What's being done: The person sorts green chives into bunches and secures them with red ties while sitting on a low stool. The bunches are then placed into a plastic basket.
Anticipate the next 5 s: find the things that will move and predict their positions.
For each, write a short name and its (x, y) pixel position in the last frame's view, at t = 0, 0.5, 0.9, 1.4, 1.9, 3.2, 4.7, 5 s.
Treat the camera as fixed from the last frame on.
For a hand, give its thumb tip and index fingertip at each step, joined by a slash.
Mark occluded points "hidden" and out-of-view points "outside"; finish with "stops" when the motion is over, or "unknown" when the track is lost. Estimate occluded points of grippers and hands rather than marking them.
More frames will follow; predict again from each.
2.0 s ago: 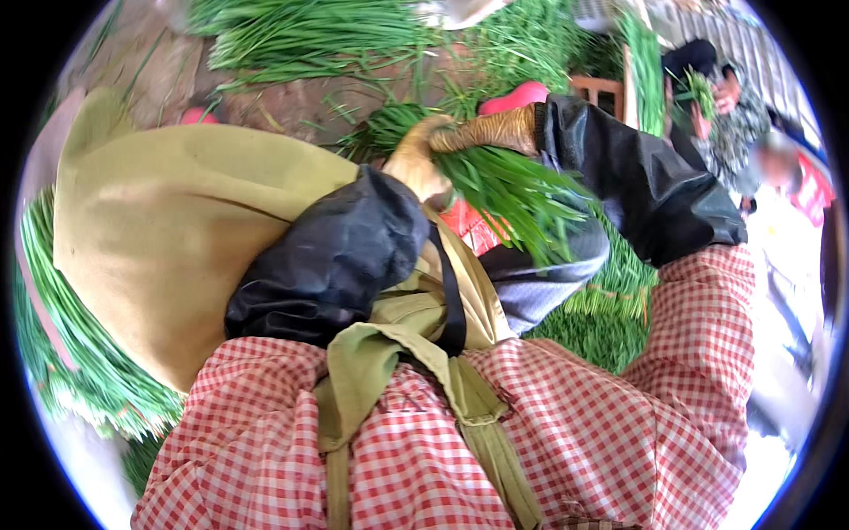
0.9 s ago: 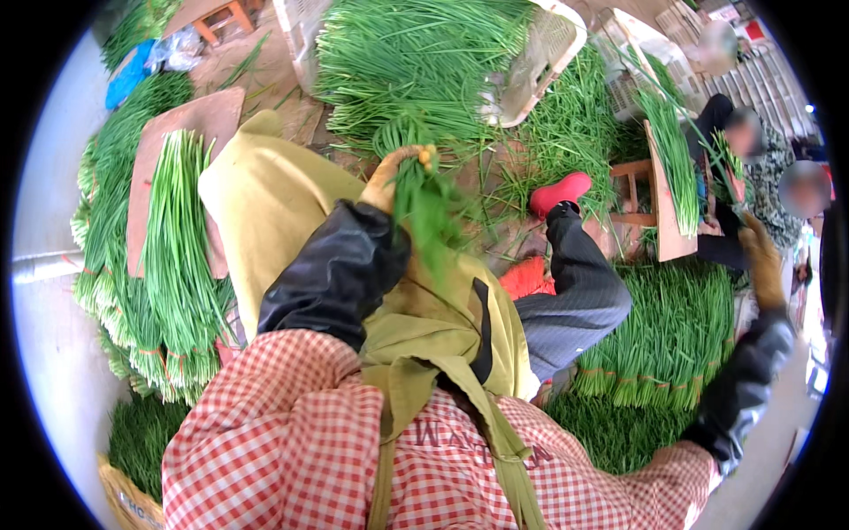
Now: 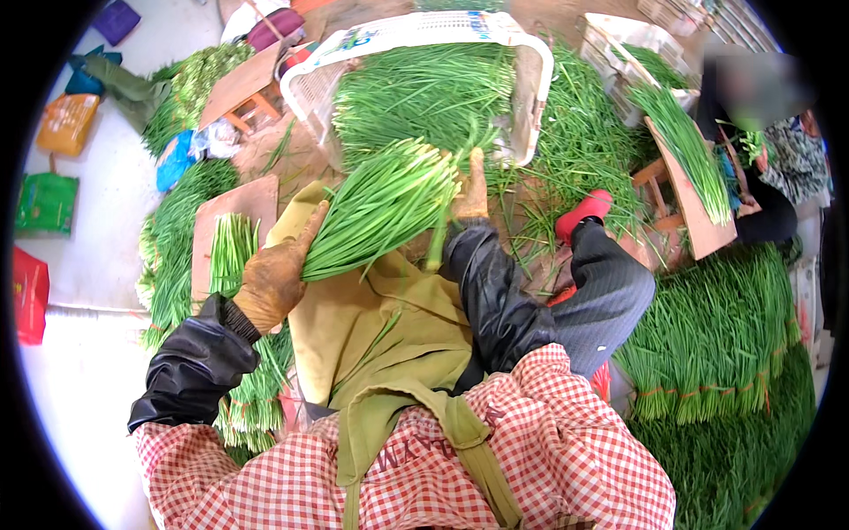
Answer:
large bunch of green chives: (378, 209) (356, 258) (346, 250) (354, 249) (345, 214) (319, 240) (301, 229) (296, 230)
left hand: (299, 273)/(319, 209) (279, 306)/(298, 257) (281, 308)/(289, 256) (291, 308)/(281, 261) (287, 306)/(301, 281) (269, 309)/(276, 290) (279, 298)/(293, 308) (278, 298)/(291, 310)
right hand: (477, 152)/(443, 150) (507, 178)/(492, 180) (395, 244)/(378, 276) (475, 185)/(469, 197) (496, 153)/(464, 106) (360, 205)/(354, 199) (501, 195)/(502, 207) (485, 188)/(492, 187)

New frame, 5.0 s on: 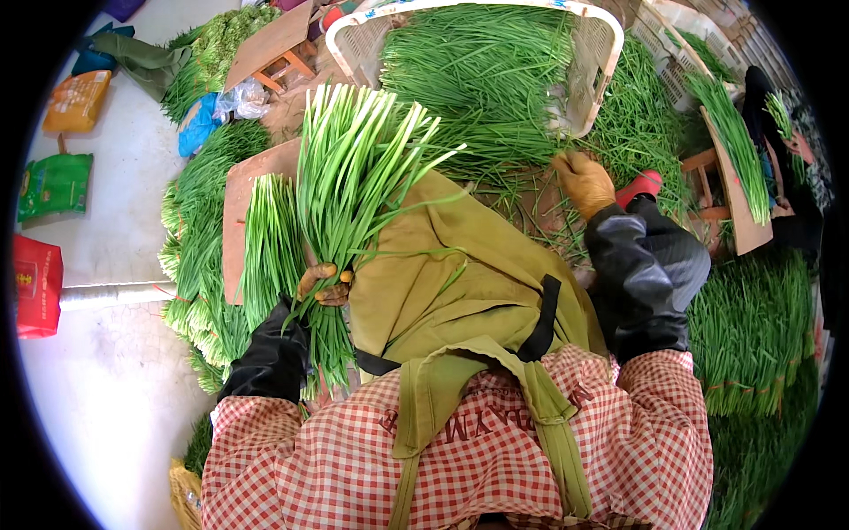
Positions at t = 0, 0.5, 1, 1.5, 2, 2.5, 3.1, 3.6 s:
large bunch of green chives: (352, 192) (359, 190) (377, 182) (382, 183) (478, 261) (481, 261) (490, 266) (493, 247)
left hand: (329, 268)/(345, 281) (332, 262)/(348, 275) (339, 264)/(353, 275) (347, 266)/(369, 272) (393, 327)/(403, 274) (474, 165)/(479, 152) (497, 186)/(527, 207) (485, 188)/(523, 206)
right hand: (558, 161)/(562, 160) (425, 146)/(419, 145) (574, 129)/(578, 134) (486, 141)/(440, 164) (557, 159)/(493, 144) (585, 152)/(524, 139) (527, 189)/(523, 182) (633, 133)/(630, 140)

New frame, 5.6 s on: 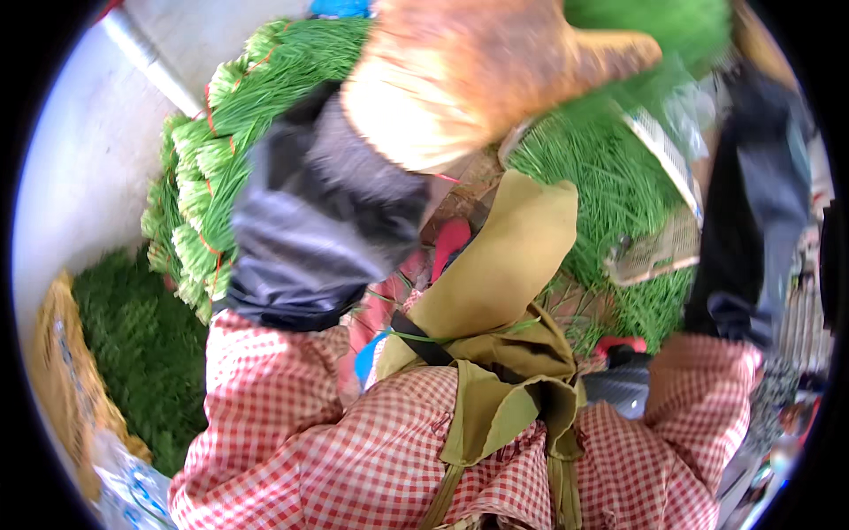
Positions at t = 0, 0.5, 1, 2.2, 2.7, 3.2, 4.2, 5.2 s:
large bunch of green chives: (637, 46) (370, 165) (380, 170) (364, 186) (360, 182) (367, 185) (364, 190) (362, 166)
red tie: (448, 179) (448, 179) (448, 179) (353, 127) (352, 128) (355, 126) (355, 134) (377, 154)
left hand: (576, 50)/outside (373, 165)/(338, 106) (375, 157)/(354, 115) (384, 171)/(374, 150) (344, 127)/(340, 134) (355, 129)/(349, 133) (357, 127)/(364, 130) (366, 134)/(363, 132)

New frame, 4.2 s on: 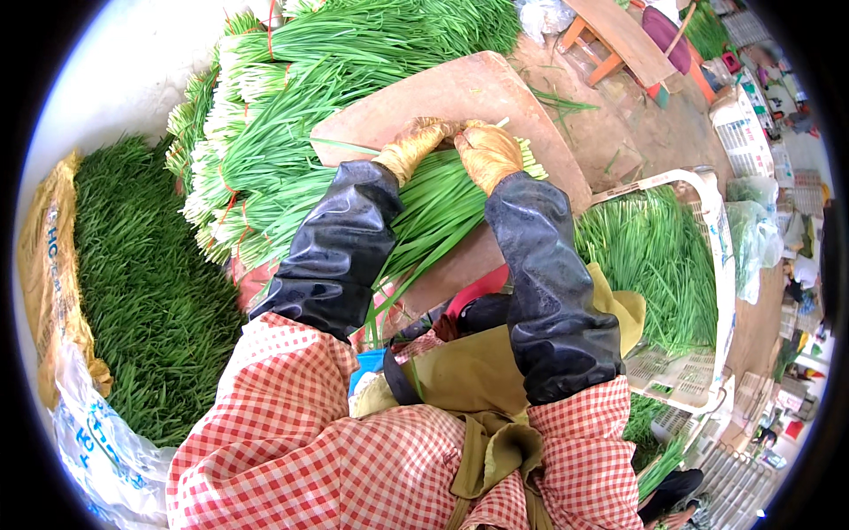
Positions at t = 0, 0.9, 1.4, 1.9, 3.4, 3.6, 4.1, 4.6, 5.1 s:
large bunch of green chives: (431, 205) (447, 200) (441, 221) (413, 182) (524, 136) (528, 128) (468, 160) (475, 176) (477, 171)
red tie: (448, 132) (467, 177) (477, 204) hidden (483, 219) (486, 209) (445, 196) (449, 218) (457, 198)
left hand: (456, 130)/(461, 135) (472, 166)/(469, 163) (479, 148)/(477, 138) (462, 206)/(445, 145) (442, 126)/(473, 121) (464, 96)/(487, 102) (402, 158)/(404, 164) (430, 221)/(444, 208) (445, 198)/(446, 194)
right hand: (459, 137)/(467, 130) (466, 175)/(466, 166) (508, 210)/(498, 231) (445, 151)/(448, 149) (560, 163)/(553, 148) (549, 162)/(541, 150) (526, 214)/(515, 212) (476, 241)/(481, 226) (481, 213)/(481, 207)

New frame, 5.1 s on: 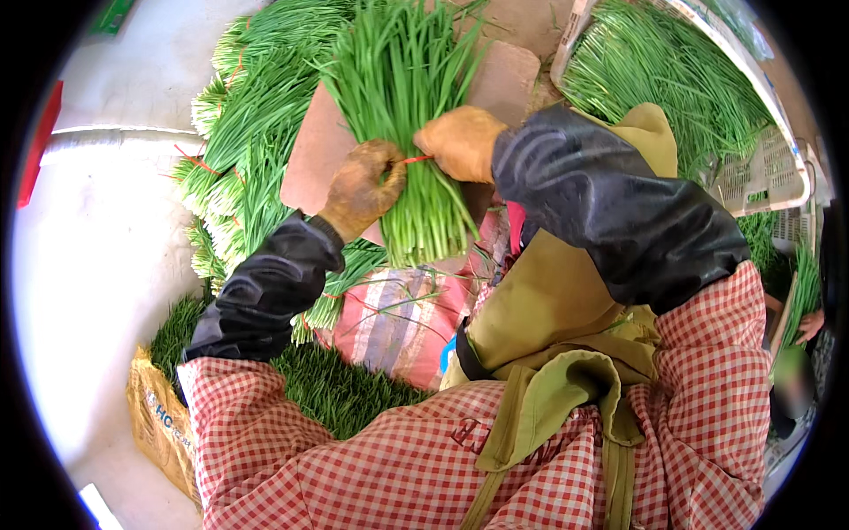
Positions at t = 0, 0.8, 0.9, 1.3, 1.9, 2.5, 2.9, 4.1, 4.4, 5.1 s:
large bunch of green chives: (409, 126) (359, 138) (348, 135) (398, 124) (380, 136) (383, 136) (412, 133) hidden hidden hidden
red tie: (415, 159) (343, 182) (335, 185) (361, 178) (361, 162) (361, 166) (404, 192) hidden hidden hidden
left hand: (398, 169)/(395, 166) (352, 206)/(322, 171) (369, 227)/(311, 168) (352, 231)/(308, 154) (329, 256)/(321, 261) (332, 271)/(256, 234) (398, 200)/(352, 160) (242, 184)/(225, 153) (224, 133)/(214, 104) (328, 67)/(317, 51)
right hand: (443, 155)/(439, 150) (371, 194)/(374, 198) (357, 204)/(358, 210) (359, 168)/(363, 177) (368, 146)/(372, 159) (379, 171)/(386, 185) (426, 205)/(427, 222) (699, 423)/(701, 420) (657, 401)/(654, 402) (673, 380)/(670, 385)

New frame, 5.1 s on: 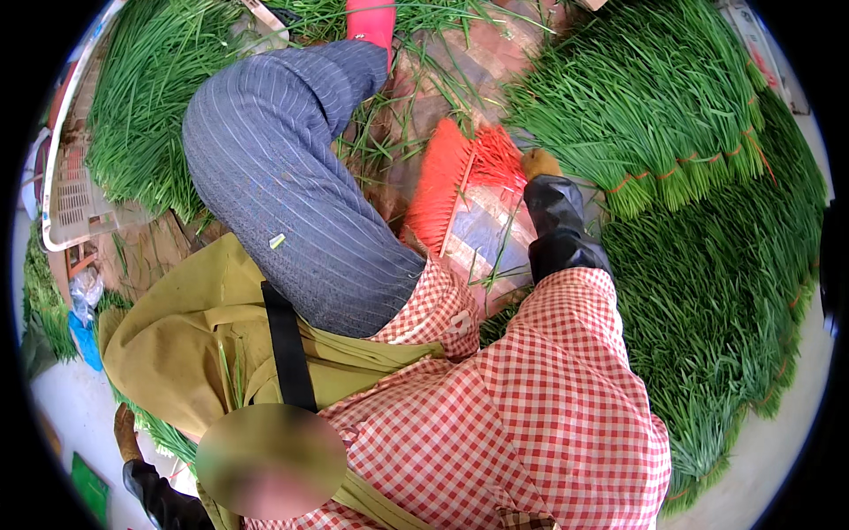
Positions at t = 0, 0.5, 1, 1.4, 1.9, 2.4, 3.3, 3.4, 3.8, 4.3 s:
red tie: hidden hidden hidden (56, 335) (168, 382) (171, 379) (189, 374) (180, 377) (165, 392) (137, 423)
small bunch of green chives: hidden hidden hidden hidden (172, 204) (216, 154) (199, 178) (173, 164) (64, 184) (110, 146)
left hand: (127, 413)/(122, 405) (156, 427)/(154, 420) (149, 419)/(136, 412) (73, 403)/(56, 349) (136, 391)/(144, 371) (155, 379)/(168, 373) (164, 388)/(169, 368) (164, 395)/(167, 376) (62, 369)/(46, 336) (74, 167)/(94, 112)
right hand: (523, 150)/(532, 154) (526, 146)/(532, 150) (400, 49)/(406, 51) (46, 340)/(52, 335) (135, 214)/(136, 188) (201, 216)/(183, 184) (191, 199)/(181, 181) (157, 178)/(151, 158) unknown

